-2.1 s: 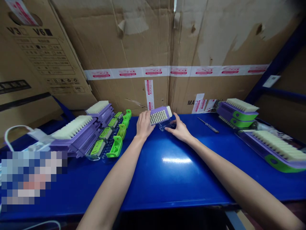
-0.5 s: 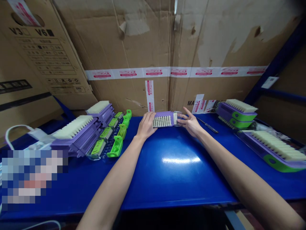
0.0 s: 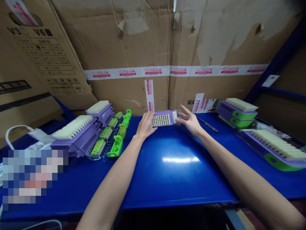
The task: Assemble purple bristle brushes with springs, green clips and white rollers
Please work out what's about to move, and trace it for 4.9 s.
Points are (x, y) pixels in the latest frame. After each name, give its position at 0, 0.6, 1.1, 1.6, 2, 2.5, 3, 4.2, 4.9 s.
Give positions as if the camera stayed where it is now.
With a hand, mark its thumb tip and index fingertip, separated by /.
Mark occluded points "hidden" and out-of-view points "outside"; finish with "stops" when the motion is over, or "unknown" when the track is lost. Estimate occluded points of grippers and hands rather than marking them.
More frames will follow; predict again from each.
purple bristle brush with green end: (162, 119) (162, 120) (162, 121) (166, 119) (165, 122) (165, 123) (165, 122) (177, 130) (198, 145)
clear cap with white roller: (177, 117) (177, 119) (177, 119) (180, 119) (179, 119) hidden hidden (173, 139) (179, 142)
left hand: (155, 125)/(156, 113) (154, 125)/(157, 114) (154, 125)/(157, 114) (164, 127)/(154, 109) (161, 131)/(155, 113) (162, 133)/(158, 118) (161, 133)/(157, 117) (152, 114)/(149, 115) (153, 115)/(149, 116)
right hand: (176, 120)/(180, 104) (175, 122)/(178, 107) (175, 122)/(176, 107) (179, 118)/(181, 111) (178, 117)/(180, 114) (174, 119)/(173, 113) (175, 119)/(173, 114) (176, 121)/(175, 123) (183, 133)/(191, 130)

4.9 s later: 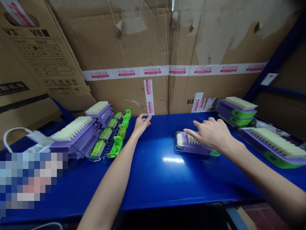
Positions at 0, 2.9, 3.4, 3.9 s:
purple bristle brush with green end: (198, 144) (207, 153) (208, 152) (221, 147)
clear cap with white roller: (180, 141) (182, 145) (183, 145) (202, 131)

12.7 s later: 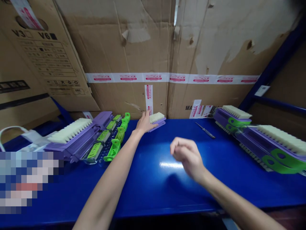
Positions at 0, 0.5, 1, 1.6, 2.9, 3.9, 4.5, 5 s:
purple bristle brush body: (155, 121) (156, 121) (161, 124) (161, 123) (163, 123) stops
green plastic clip: (113, 151) (113, 151) (113, 151) (113, 151) (113, 151) (116, 144) (130, 148) (146, 126)
left hand: (158, 125)/(151, 112) (156, 125)/(147, 113) (158, 125)/(152, 115) (152, 123)/(151, 121) (139, 122)/(137, 120) (135, 153)/(130, 150) (127, 153)/(131, 148) (147, 126)/(144, 125)
right hand: (173, 154)/(172, 162) (171, 123)/(169, 116) (170, 126)/(168, 117) (164, 128)/(164, 121) (170, 127)/(168, 118) (169, 127)/(168, 118) unknown

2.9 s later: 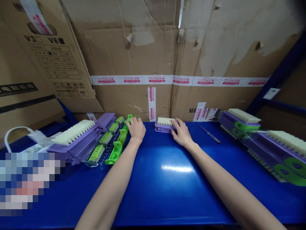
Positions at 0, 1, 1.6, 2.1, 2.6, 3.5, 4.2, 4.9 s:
green plastic clip: (114, 153) (118, 146) (132, 151) (149, 128) (152, 126) (152, 126) (152, 129) (150, 126)
left hand: (141, 124)/(140, 121) (137, 156)/(132, 152) (128, 156)/(133, 150) (150, 128)/(147, 127) (157, 130)/(151, 120) (157, 133)/(154, 117) (156, 132)/(155, 116) (155, 131)/(155, 119)

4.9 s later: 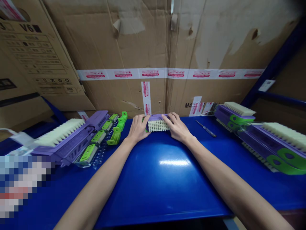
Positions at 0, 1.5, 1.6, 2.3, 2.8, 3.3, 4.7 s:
green plastic clip: (145, 123) (147, 118) (148, 119) (151, 123) (160, 125) (170, 128) (170, 127)
left hand: (150, 128)/(150, 116) (152, 125)/(147, 111) (152, 125)/(147, 112) (154, 126)/(152, 117) (159, 134)/(161, 124) (154, 126)/(158, 120) (91, 151)/(83, 159)
right hand: (172, 126)/(161, 114) (168, 128)/(169, 110) (166, 128)/(170, 109) (169, 120)/(172, 112) (165, 126)/(167, 113) (164, 128)/(165, 118) (164, 128)/(165, 118)

